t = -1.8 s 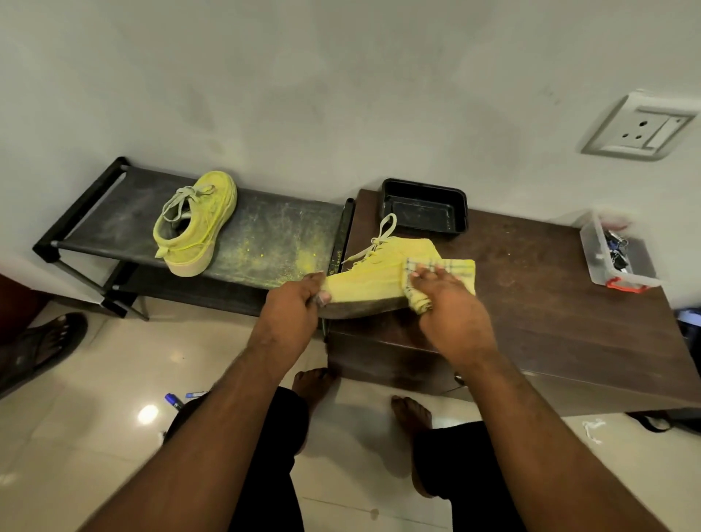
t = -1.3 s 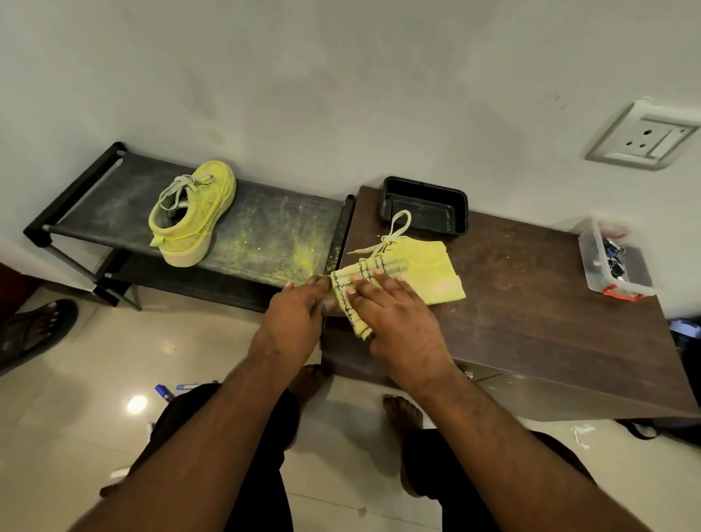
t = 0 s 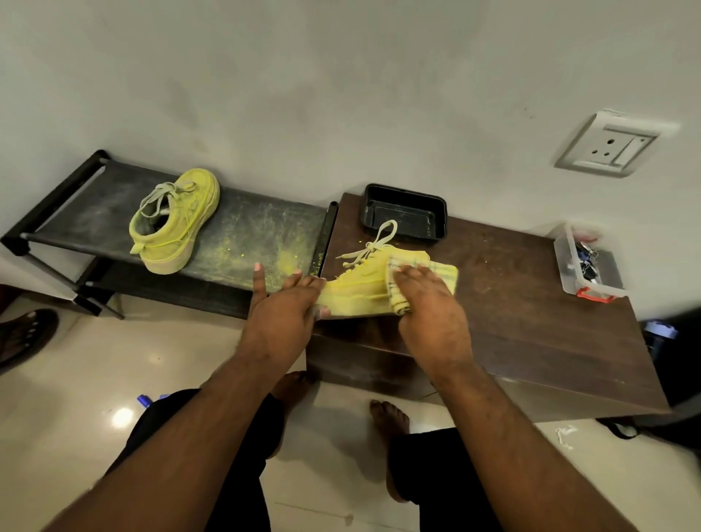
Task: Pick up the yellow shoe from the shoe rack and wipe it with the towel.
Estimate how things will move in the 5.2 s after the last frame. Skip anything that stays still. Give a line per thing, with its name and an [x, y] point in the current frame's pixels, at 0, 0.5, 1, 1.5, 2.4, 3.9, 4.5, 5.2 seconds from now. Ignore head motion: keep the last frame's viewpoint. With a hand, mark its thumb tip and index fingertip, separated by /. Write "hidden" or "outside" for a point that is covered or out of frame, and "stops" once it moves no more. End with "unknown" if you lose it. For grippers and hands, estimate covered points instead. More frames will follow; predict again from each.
yellow shoe: [370, 285] [384, 287] [363, 292] [359, 293] [370, 290] [357, 306] [366, 300] [383, 302]
yellow checked towel: [421, 279] [448, 285] [412, 275] [406, 280] [427, 269] [370, 264] [342, 265] [387, 262]
right hand: [417, 306]/[400, 255] [457, 299]/[450, 272] [402, 303]/[388, 253] [390, 311]/[377, 254] [412, 289]/[399, 249] [378, 293]/[353, 279] [354, 263]/[331, 252] [409, 268]/[382, 256]

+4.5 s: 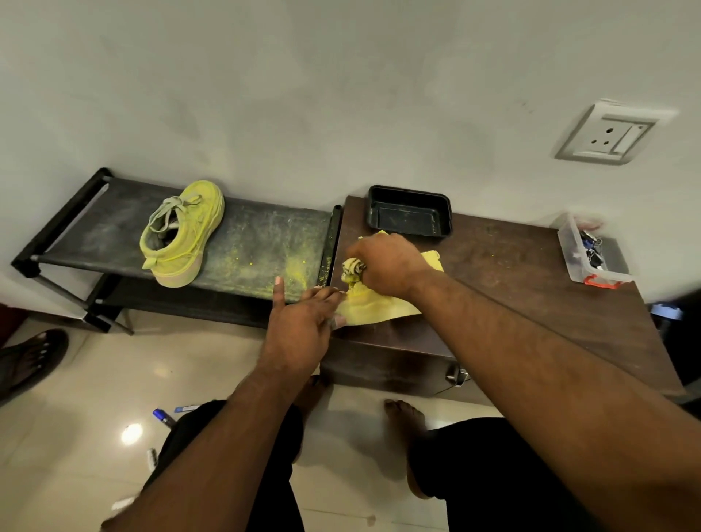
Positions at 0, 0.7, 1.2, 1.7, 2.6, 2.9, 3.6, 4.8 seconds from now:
yellow shoe: [381, 301] [399, 302] [402, 294] [395, 292] [384, 301] [373, 309] [385, 310] [368, 314]
yellow checked towel: [355, 268] [400, 262] [429, 242] [434, 290] [419, 292] [402, 290] [399, 288] [408, 308]
left hand: [340, 309]/[345, 278] [338, 310]/[346, 276] [342, 311]/[348, 277] [393, 267]/[385, 262] [390, 279]/[387, 278] [388, 280]/[385, 283] [383, 269]/[381, 272] [384, 273]/[378, 279]
right hand: [367, 265]/[343, 255] [422, 267]/[395, 257] [448, 265]/[430, 235] [448, 308]/[427, 273] [435, 301]/[406, 287] [420, 298]/[384, 290] [408, 282]/[384, 287] [403, 298]/[386, 290]

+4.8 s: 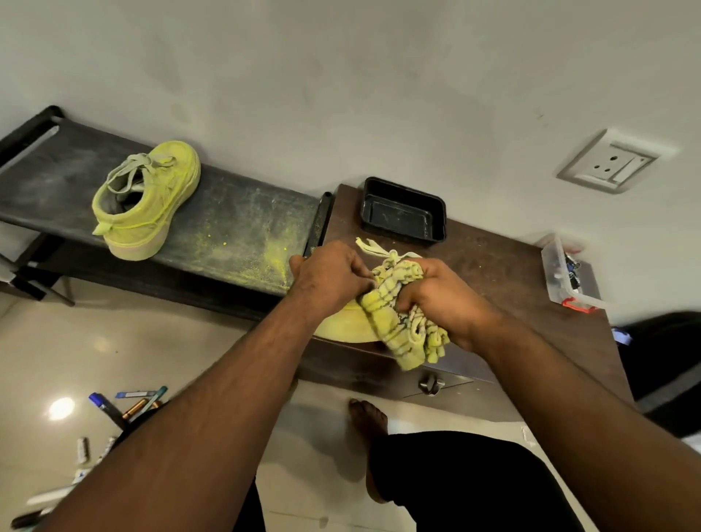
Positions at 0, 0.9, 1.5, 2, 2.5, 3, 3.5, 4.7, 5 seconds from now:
yellow shoe: [356, 316] [404, 309] [455, 272] [421, 270] [444, 327] [376, 288] [376, 286] [361, 280] [362, 285]
yellow checked towel: [403, 316] [462, 310] [520, 295] [487, 298] [532, 350] [468, 350] [431, 346] [424, 324] [396, 276]
left hand: [378, 274]/[371, 280] [441, 266]/[429, 269] [438, 291]/[427, 276] [424, 314]/[429, 322] [460, 379]/[466, 373] [390, 360]/[396, 356] [404, 371]/[403, 365] [387, 358]/[396, 361] [390, 361]/[400, 359]
right hand: [399, 305]/[382, 294] [462, 323]/[454, 317] [520, 328]/[529, 265] [458, 333]/[450, 280] [542, 368]/[527, 322] [474, 339]/[468, 323] [441, 374]/[428, 320] [444, 361]/[407, 311] [413, 300]/[372, 266]

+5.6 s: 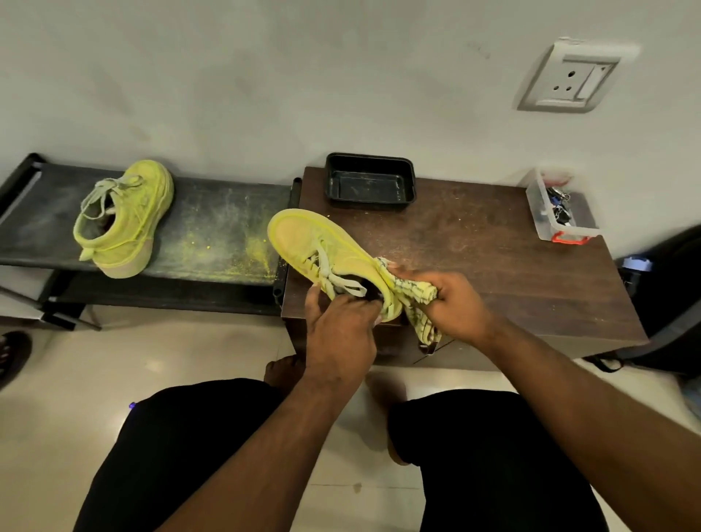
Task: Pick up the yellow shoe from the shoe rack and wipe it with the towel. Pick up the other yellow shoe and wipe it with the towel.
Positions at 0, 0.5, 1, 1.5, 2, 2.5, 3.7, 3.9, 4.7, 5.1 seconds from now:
yellow shoe: [331, 259] [327, 262] [334, 255] [330, 250] [332, 250] [332, 253] [196, 212] [192, 215] stops
yellow shoe: [124, 218] [124, 218] [124, 218] [124, 218] [124, 218] [124, 218] [124, 218] [124, 218] [125, 215] [103, 213]
yellow checked towel: [413, 298] [319, 222] [417, 311] [405, 310] [431, 317] [375, 368] [285, 242] [281, 241] [287, 247] [299, 244]
left hand: [365, 330]/[378, 321] [366, 325]/[376, 317] [371, 304]/[378, 303] [381, 289]/[384, 291] [401, 275]/[386, 274] [412, 284]/[385, 262] [165, 243]/[184, 226] [155, 247]/[172, 232] [125, 213]/[108, 222] [74, 193]/[66, 206]
right hand: [408, 298]/[388, 270] [334, 228]/[304, 216] [416, 317]/[393, 296] [403, 313]/[389, 304] [432, 323]/[431, 304] [389, 361]/[380, 349] [293, 249]/[283, 211] [287, 247]/[281, 212] [289, 252]/[285, 212] [303, 246]/[304, 206]

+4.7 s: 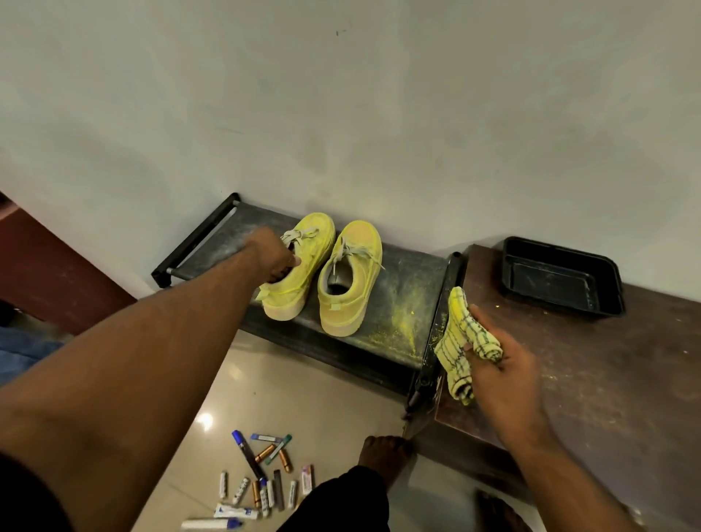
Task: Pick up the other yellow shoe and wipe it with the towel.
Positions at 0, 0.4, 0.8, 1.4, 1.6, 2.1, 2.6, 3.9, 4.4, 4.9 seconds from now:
yellow shoe: [298, 263] [282, 259] [386, 384] [546, 381] [543, 372] [569, 371] [573, 374] [583, 373] [585, 379] [574, 371]
yellow checked towel: [464, 343] [489, 349] [692, 506] outside [641, 431] [671, 516] [632, 516] outside outside [633, 488]
left hand: [300, 263]/[286, 269] [269, 239]/[259, 249] [335, 393]/[327, 422] [512, 398]/[528, 406] [524, 404]/[539, 407] [574, 412]/[582, 418] [573, 413]/[580, 417] [570, 408]/[576, 412] [570, 411]/[577, 419] [556, 407]/[561, 409]
right hand: [465, 348]/[472, 304] [493, 351]/[505, 306] [691, 511]/outside outside [658, 495]/[632, 407] outside/[685, 474] outside/[636, 459] [628, 516]/[628, 492] outside outside/[593, 495]

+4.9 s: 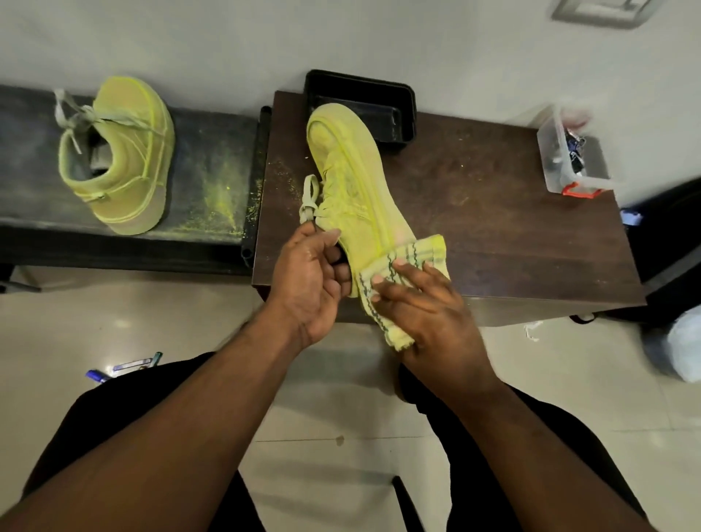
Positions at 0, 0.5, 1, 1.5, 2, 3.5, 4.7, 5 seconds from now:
yellow shoe: [356, 197] [360, 219] [354, 216] [342, 239] [351, 226] [377, 243] [418, 240] [422, 241]
yellow checked towel: [400, 280] [382, 287] [371, 278] [344, 223] [374, 273] [363, 227] [385, 229] [360, 245]
left hand: [341, 235]/[338, 234] [334, 233]/[345, 237] [322, 237]/[339, 238] [310, 236]/[334, 245] [313, 240]/[330, 253] [326, 311]/[298, 213] [340, 286]/[331, 200] [341, 286]/[336, 201]
right hand: [394, 313]/[373, 296] [378, 326]/[360, 294] [379, 303]/[356, 269] [357, 222]/[333, 201] [388, 310]/[357, 277] [369, 269]/[344, 235] [382, 265]/[352, 244] [373, 258]/[332, 238]

